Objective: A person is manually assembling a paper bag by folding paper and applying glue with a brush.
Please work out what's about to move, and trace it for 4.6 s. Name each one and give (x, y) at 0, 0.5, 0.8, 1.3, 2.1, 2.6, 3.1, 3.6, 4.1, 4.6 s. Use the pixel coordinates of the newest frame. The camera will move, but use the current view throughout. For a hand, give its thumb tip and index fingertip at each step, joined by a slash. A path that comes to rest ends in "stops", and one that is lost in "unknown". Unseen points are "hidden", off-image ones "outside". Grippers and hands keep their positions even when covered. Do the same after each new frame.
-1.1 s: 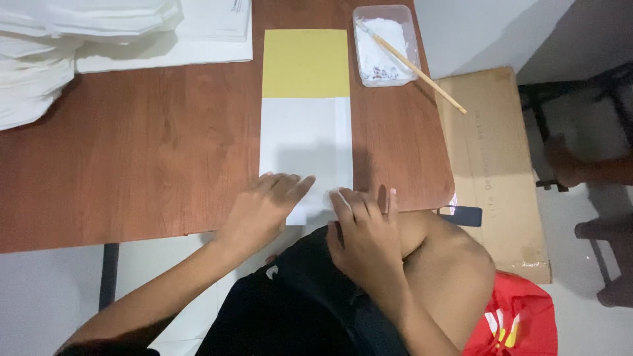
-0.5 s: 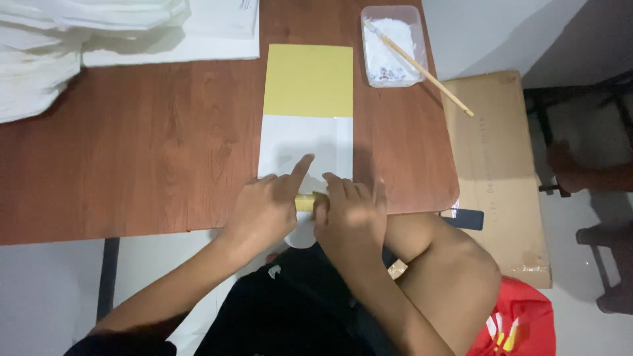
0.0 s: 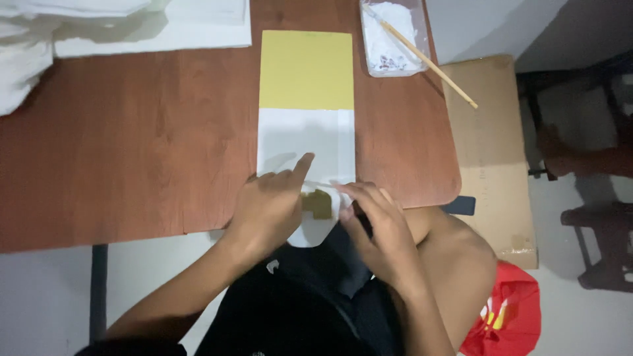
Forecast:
left hand: (288, 188)/(310, 155) (294, 182)/(313, 160) (298, 209)/(304, 193) (302, 207)/(318, 195) (286, 200)/(315, 171) (291, 172)/(312, 167) (304, 160)/(310, 153) (306, 141)/(307, 146) (299, 137)/(301, 145) (301, 158)/(292, 167)
right hand: (339, 211)/(334, 187) (334, 192)/(330, 180) (338, 201)/(334, 181) (325, 225)/(333, 189) (321, 215)/(322, 187) (319, 205)/(322, 174) (302, 191)/(315, 170) (312, 174)/(313, 178) (311, 162)/(313, 174) (314, 160)/(332, 185)

